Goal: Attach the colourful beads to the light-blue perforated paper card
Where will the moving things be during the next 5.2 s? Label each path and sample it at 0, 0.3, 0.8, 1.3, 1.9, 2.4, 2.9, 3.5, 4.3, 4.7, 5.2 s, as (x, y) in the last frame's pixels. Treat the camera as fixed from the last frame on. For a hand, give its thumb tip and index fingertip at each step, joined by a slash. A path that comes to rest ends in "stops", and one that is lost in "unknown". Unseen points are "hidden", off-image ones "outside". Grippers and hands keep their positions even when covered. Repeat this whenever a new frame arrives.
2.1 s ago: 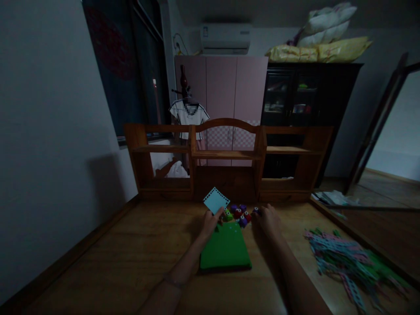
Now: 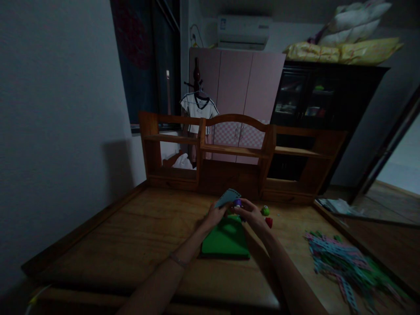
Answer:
purple bead: (238, 204) (238, 204) (238, 205) (239, 206) (239, 207) (239, 206) (239, 207) (240, 206) (237, 206) (246, 202) (252, 201)
left hand: (230, 203)/(231, 209) (231, 205)/(232, 210) (232, 206)/(232, 215) (233, 209)/(230, 217) (233, 208)/(231, 217) (234, 209)/(230, 218) (233, 209)/(230, 218) (234, 212)/(232, 219) (227, 202)/(228, 208) stops
right hand: (238, 209)/(236, 201) (239, 209)/(237, 205) (237, 210)/(237, 207) (237, 211)/(236, 208) (236, 211)/(237, 209) (236, 211)/(237, 209) (237, 210)/(237, 207) (237, 210)/(237, 210) (235, 210)/(234, 208) (251, 198)/(246, 202) (256, 197)/(251, 201)

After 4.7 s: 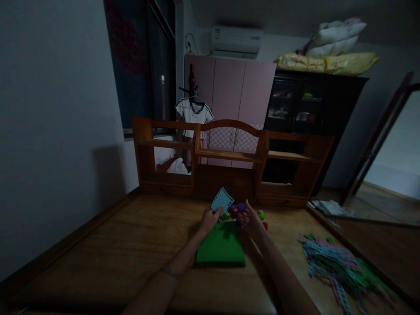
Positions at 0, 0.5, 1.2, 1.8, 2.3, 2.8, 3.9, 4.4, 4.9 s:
purple bead: (241, 207) (248, 206) (233, 210) (242, 205) (232, 210) stops
left hand: (222, 207)/(222, 214) (221, 207)/(221, 215) (220, 206)/(221, 213) (220, 205)/(219, 213) (223, 206)/(222, 207) (224, 208)/(222, 209) (227, 214)/(227, 215) stops
right hand: (246, 203)/(241, 207) (251, 202)/(246, 206) (236, 208)/(234, 211) (243, 205)/(241, 202) (234, 215)/(232, 209) (233, 214)/(232, 209) (232, 215)/(232, 212) stops

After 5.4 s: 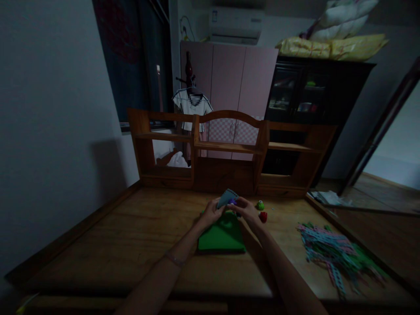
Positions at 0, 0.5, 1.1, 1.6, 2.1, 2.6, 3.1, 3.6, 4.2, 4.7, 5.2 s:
light-blue perforated paper card: (227, 198) (227, 197) (227, 196) (220, 193) (221, 193) (219, 192) stops
purple bead: (232, 201) (234, 202) (233, 201) (235, 200) (242, 197) stops
left hand: (229, 206)/(230, 207) (229, 208)/(230, 209) (228, 204)/(228, 205) (223, 200)/(220, 202) (224, 201)/(223, 200) (222, 199)/(223, 201) (223, 200)/(223, 201) (224, 201)/(224, 200) (225, 200)/(223, 199) stops
right hand: (232, 206)/(232, 203) (232, 205)/(232, 203) (232, 205)/(232, 202) (241, 195)/(236, 199) (248, 193)/(240, 198) stops

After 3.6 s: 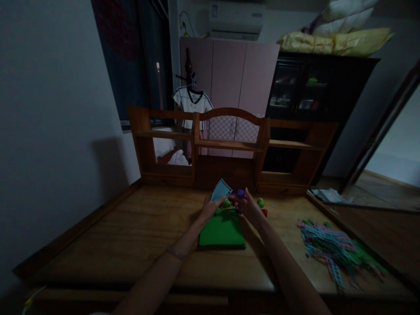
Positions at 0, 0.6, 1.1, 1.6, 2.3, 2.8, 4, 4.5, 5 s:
right hand: (246, 190)/(238, 196) (246, 190)/(238, 196) (245, 190)/(238, 196) (247, 190)/(239, 195) (247, 192)/(244, 193) (246, 193)/(243, 194) (244, 193)/(241, 193) (242, 196)/(244, 191) (239, 198)/(241, 193)

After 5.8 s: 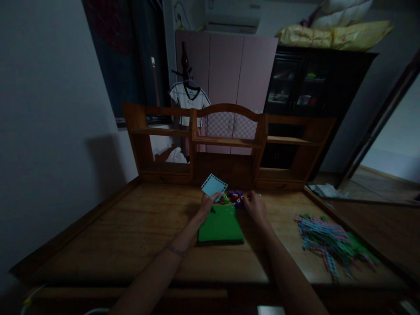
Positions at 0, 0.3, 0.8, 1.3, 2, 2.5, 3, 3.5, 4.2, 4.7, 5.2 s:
light-blue perforated paper card: (213, 186) (214, 187) (215, 188) (217, 187) (219, 186) (221, 182) (220, 181) (224, 182) (227, 184) (228, 185) (230, 187)
purple bead: (245, 199) (248, 208) (248, 208) (248, 208) hidden hidden hidden hidden hidden hidden hidden
green bead: (259, 198) (259, 198) (259, 197) (259, 193) (241, 189) (240, 191) (233, 194) (232, 195) stops
left hand: (221, 192)/(221, 192) (221, 191)/(221, 191) (220, 191)/(220, 196) (218, 189)/(221, 198) (225, 194)/(226, 201) (224, 192)/(225, 196) (224, 192)/(225, 197) (226, 194)/(225, 197) stops
right hand: (246, 195)/(248, 197) (277, 189)/(278, 186) (256, 199)/(261, 198) (258, 194)/(261, 193) (241, 193)/(243, 184) (238, 194)/(239, 188) (232, 199)/(230, 193) (232, 200)/(230, 196) (232, 199)/(231, 201) (232, 200)/(230, 199) (233, 200)/(232, 203)

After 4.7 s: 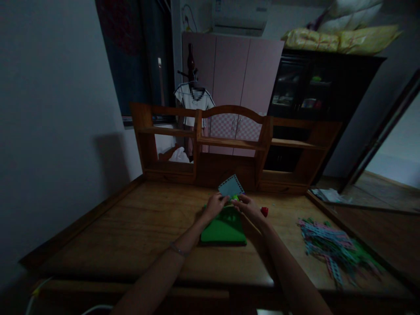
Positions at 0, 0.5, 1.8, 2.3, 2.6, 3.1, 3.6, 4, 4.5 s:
right hand: (235, 202)/(233, 200) (236, 201)/(235, 205) (236, 200)/(234, 205) (236, 200)/(236, 205) (237, 200)/(235, 204) (232, 202)/(232, 205) (231, 203)/(234, 209) stops

